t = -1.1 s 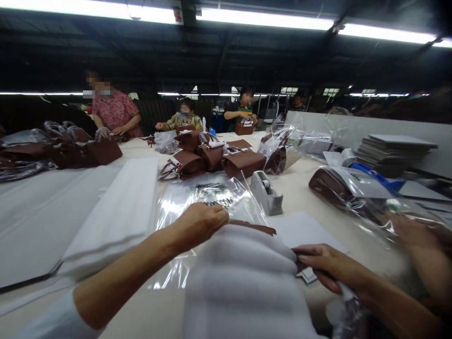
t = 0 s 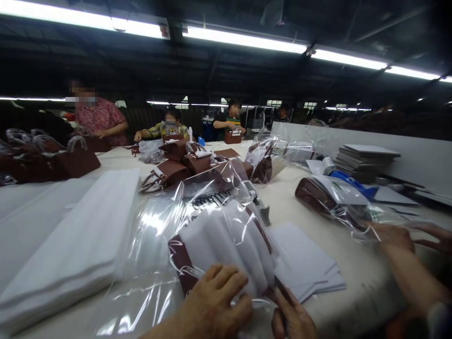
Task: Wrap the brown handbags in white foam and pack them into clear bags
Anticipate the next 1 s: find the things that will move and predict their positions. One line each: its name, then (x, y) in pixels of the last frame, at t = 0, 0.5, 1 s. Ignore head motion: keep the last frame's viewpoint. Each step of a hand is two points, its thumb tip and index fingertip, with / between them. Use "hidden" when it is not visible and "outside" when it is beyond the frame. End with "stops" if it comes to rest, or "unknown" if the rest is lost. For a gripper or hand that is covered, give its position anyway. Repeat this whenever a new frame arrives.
white foam sheet: (225, 247) (233, 250) (233, 239)
clear printed plastic bag: (219, 221) (222, 227) (214, 229)
left hand: (243, 302)/(244, 303) (173, 268)/(156, 248) (168, 302)/(170, 286)
right hand: (273, 285)/(268, 282) (262, 270)/(288, 253) (255, 271)/(263, 261)

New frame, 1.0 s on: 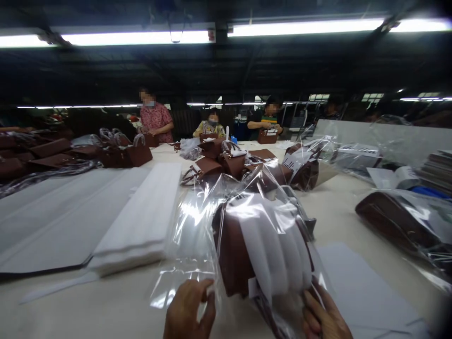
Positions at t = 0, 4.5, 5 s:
brown handbag: (260, 250) hidden (231, 233)
white foam sheet: (272, 245) hidden (239, 259)
clear printed plastic bag: (254, 231) hidden (233, 234)
white cardboard sheet: (364, 292) hidden (228, 222)
white cardboard sheet with tan back: hidden (346, 274) (356, 278)
right hand: (302, 288)/(307, 278) (337, 300)/(354, 278) (305, 255)/(316, 246)

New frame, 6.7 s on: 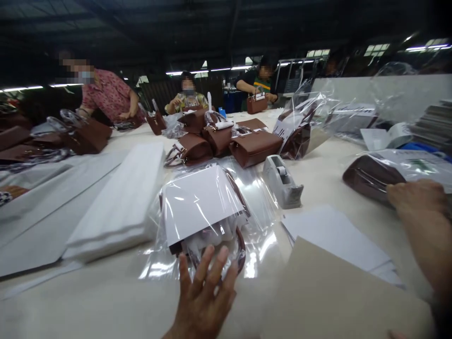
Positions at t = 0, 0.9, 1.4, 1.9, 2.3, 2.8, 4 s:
brown handbag: (203, 217) (202, 201) (200, 204) (198, 204) (198, 191) (207, 256) (237, 280)
white foam sheet: (210, 235) (215, 208) (211, 215) (210, 215) (198, 196) (192, 209) (253, 275)
clear printed plastic bag: (205, 217) (209, 210) (204, 206) (201, 207) (198, 196) (206, 241) (231, 262)
white cardboard sheet: (201, 202) (197, 186) (198, 187) (195, 188) (203, 217) (216, 262) hidden
white cardboard sheet with tan back: (339, 297) (225, 243) (221, 222) (219, 221) hidden hidden hidden
left hand: (242, 287)/(241, 275) (222, 239)/(219, 228) (210, 242)/(208, 228) (192, 239)/(196, 240) (190, 185)/(193, 183) (140, 156)/(145, 161) (180, 156)/(208, 167)
right hand: (373, 172)/(359, 175) (239, 236)/(232, 235) (219, 230)/(215, 238) unknown

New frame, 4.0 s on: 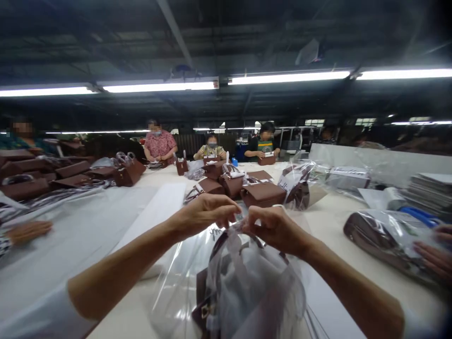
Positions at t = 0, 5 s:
brown handbag: (247, 292) (308, 213)
white foam sheet: (258, 287) (301, 214)
clear printed plastic bag: (244, 278) (310, 211)
left hand: (234, 208)/(238, 212) outside
right hand: (243, 228)/(251, 230) (226, 249)/(223, 240)

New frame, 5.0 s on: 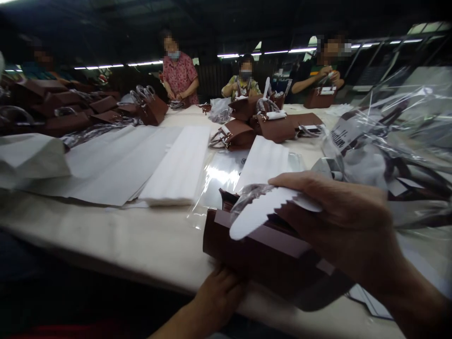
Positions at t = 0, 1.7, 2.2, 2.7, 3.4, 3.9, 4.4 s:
brown handbag: (275, 254) (243, 200) (243, 200) (243, 200) (243, 200) (261, 237) (262, 242)
narrow white foam strip: (263, 165) (265, 160) (272, 145) (281, 125) (260, 117) (295, 146) (280, 171)
left hand: (242, 293)/(251, 287) (239, 142)/(232, 138) unknown
right hand: (285, 202)/(281, 188) (285, 134)/(281, 130) unknown

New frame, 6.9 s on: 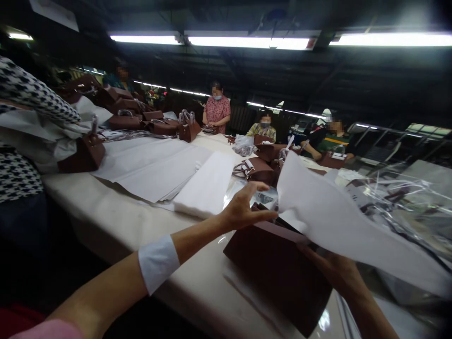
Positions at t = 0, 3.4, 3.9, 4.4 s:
brown handbag: (279, 271) (285, 229) (272, 272) (276, 264)
white foam sheet: (346, 221) (269, 253) (293, 247) (314, 233)
right hand: (302, 243)/(307, 230) (344, 260)/(348, 270) (349, 275)/(353, 262) (319, 253)/(335, 224)

